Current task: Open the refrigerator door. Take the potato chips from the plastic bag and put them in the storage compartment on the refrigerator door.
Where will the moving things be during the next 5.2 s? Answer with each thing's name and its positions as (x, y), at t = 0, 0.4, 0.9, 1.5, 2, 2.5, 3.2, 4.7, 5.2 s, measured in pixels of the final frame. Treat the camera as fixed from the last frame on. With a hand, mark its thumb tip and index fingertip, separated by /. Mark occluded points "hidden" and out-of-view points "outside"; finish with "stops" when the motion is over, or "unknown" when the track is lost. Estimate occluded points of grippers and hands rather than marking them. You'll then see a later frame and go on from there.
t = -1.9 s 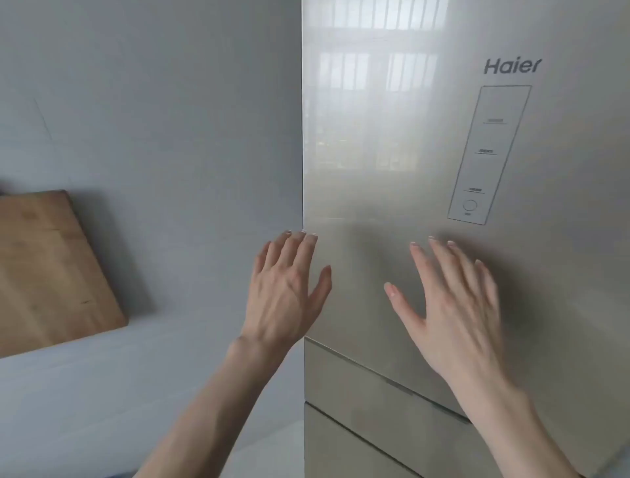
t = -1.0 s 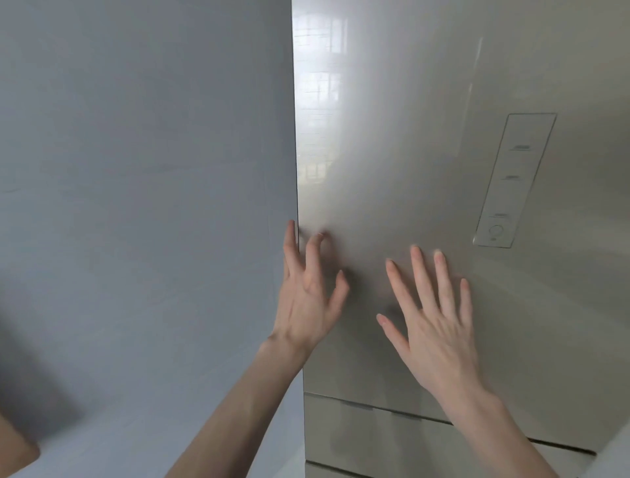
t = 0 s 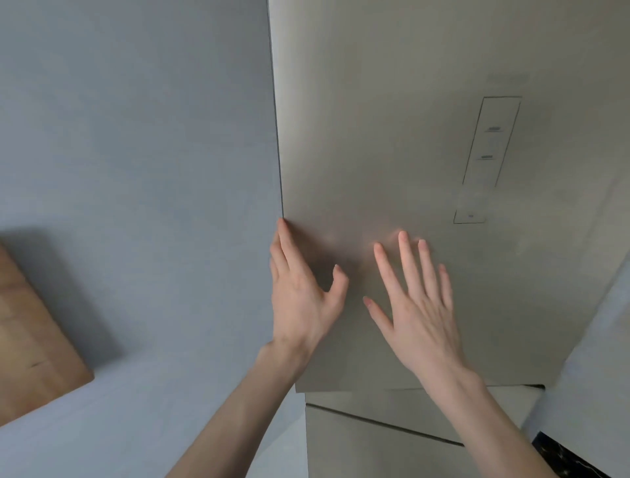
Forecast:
upper refrigerator door: (433, 197) (463, 237) (589, 296) outside outside outside outside hidden hidden
left hand: (338, 267)/(283, 221) (338, 348)/(296, 279) outside/(364, 396) outside outside/(372, 477) outside/(415, 443) (463, 434)/(434, 378) (313, 261)/(294, 246) (90, 433)/(30, 424)
right hand: (372, 298)/(388, 247) (383, 352)/(413, 284) outside/(539, 386) outside outside outside (617, 477)/(626, 407) (355, 251)/(360, 234) (172, 357)/(166, 312)

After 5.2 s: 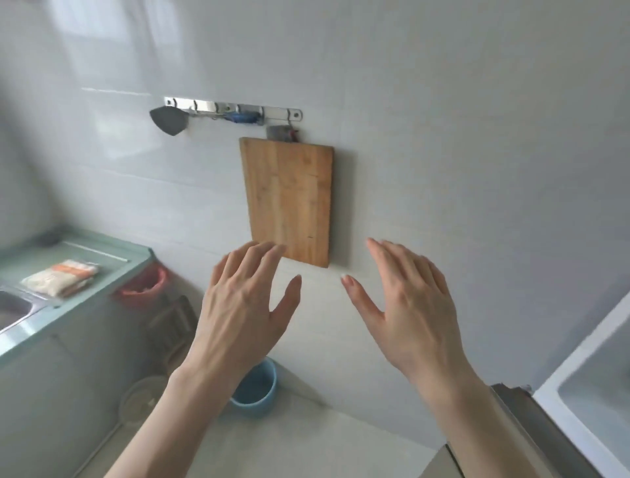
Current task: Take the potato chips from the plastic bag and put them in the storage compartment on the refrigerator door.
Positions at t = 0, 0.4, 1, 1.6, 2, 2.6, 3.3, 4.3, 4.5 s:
left hand: (293, 279)/(280, 251) (26, 288)/(9, 262) outside outside outside unknown
right hand: (354, 275)/(375, 244) (101, 265)/(139, 230) outside outside outside unknown

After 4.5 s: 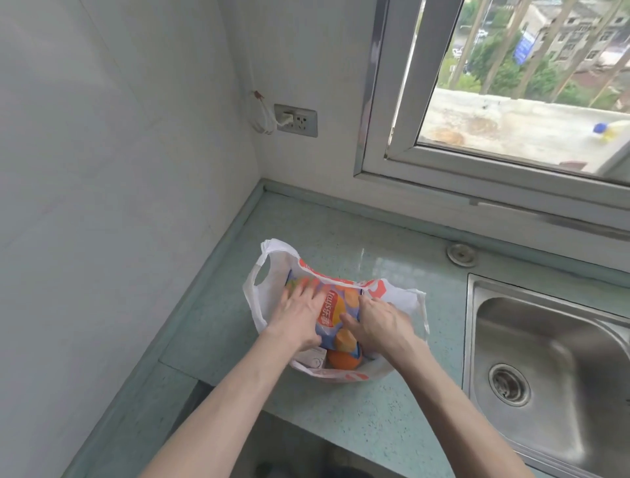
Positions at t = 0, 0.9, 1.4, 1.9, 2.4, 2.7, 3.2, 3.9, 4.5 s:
blue Lay's potato chip bag: (330, 312) (334, 298) (346, 299) (353, 320) (495, 417) outside hidden hidden hidden
left hand: (325, 332)/(323, 285) (339, 323)/(333, 277) (359, 338)/(339, 271) (344, 280)/(355, 262) (490, 352)/(466, 333) outside unknown
right hand: (346, 310)/(363, 304) (344, 307)/(366, 309) (353, 296)/(368, 294) (381, 302)/(388, 266) (539, 431)/(569, 386) outside unknown

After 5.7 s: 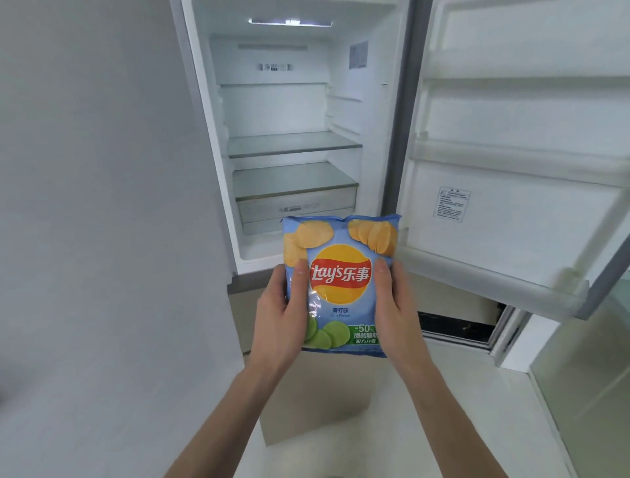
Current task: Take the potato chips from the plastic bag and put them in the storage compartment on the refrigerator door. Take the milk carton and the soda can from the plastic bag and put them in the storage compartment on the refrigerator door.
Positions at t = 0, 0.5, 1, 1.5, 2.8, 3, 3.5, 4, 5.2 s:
blue Lay's potato chip bag: (340, 284) (401, 251) (407, 225) (436, 215) (436, 234) (436, 234) (436, 234) (436, 234) hidden
left hand: (305, 262)/(316, 274) (379, 232)/(384, 236) (391, 212)/(394, 212) (422, 211)/(424, 205) (423, 223)/(414, 207) (420, 223)/(414, 211) (464, 250)/(463, 233) outside unknown
right hand: (379, 263)/(363, 256) (435, 235)/(422, 234) (433, 213)/(427, 215) (463, 203)/(455, 209) (464, 223)/(485, 218) (461, 227)/(482, 218) (496, 262)/(529, 244) outside unknown

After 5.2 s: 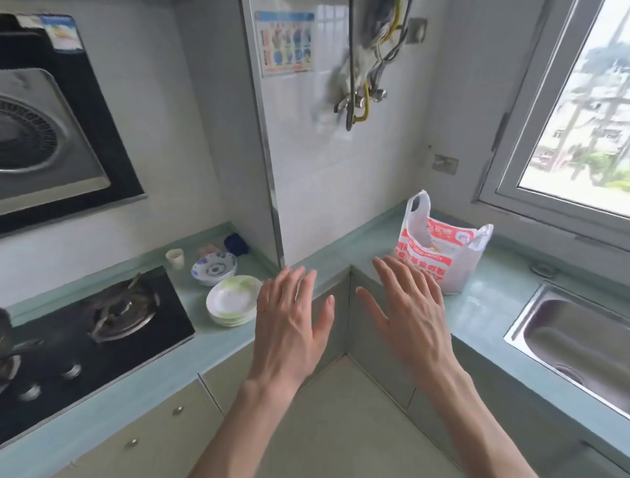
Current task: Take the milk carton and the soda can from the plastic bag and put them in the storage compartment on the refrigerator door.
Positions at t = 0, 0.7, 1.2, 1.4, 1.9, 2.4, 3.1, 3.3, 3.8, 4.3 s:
small white and green milk carton: hidden hidden hidden hidden hidden (423, 249) (422, 257) (422, 256) (426, 242) (432, 227)
lavender and blue drink can: hidden hidden (460, 265) (460, 265) (460, 265) (458, 265) (456, 264) (454, 262) (454, 269) (453, 254)
left hand: (326, 295)/(309, 276) (399, 234)/(395, 224) (433, 220)/(430, 214) (439, 216)/(436, 211) (438, 228)/(439, 224) (435, 238)/(437, 235) (412, 261)/(423, 259) (414, 259)/(423, 259) (420, 246)/(427, 247) (427, 232)/(435, 231)
right hand: (366, 289)/(382, 261) (435, 237)/(455, 223) (451, 220)/(466, 213) (453, 214)/(468, 209) (445, 218)/(457, 215) (440, 238)/(451, 233) (453, 259)/(460, 257) (457, 260)/(457, 255) (459, 262)/(458, 264) (451, 243)/(460, 245)

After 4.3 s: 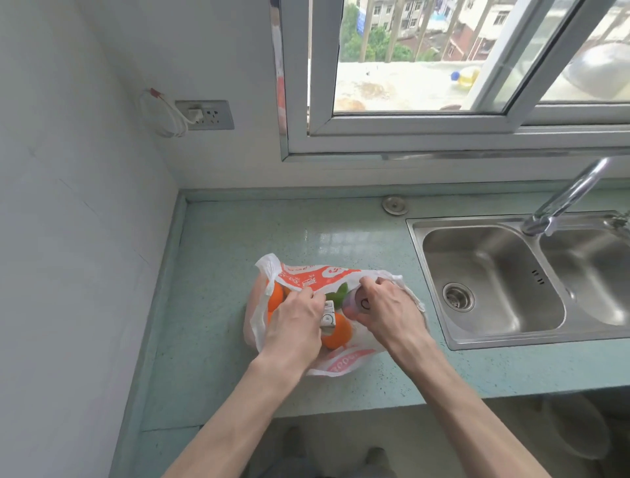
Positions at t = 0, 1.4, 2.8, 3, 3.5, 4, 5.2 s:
small white and green milk carton: (326, 316) outside hidden hidden hidden hidden hidden
lavender and blue drink can: (356, 303) outside hidden hidden hidden hidden hidden
left hand: (311, 315)/(321, 301) (604, 342)/(576, 293) unknown
right hand: (354, 300)/(366, 293) outside unknown

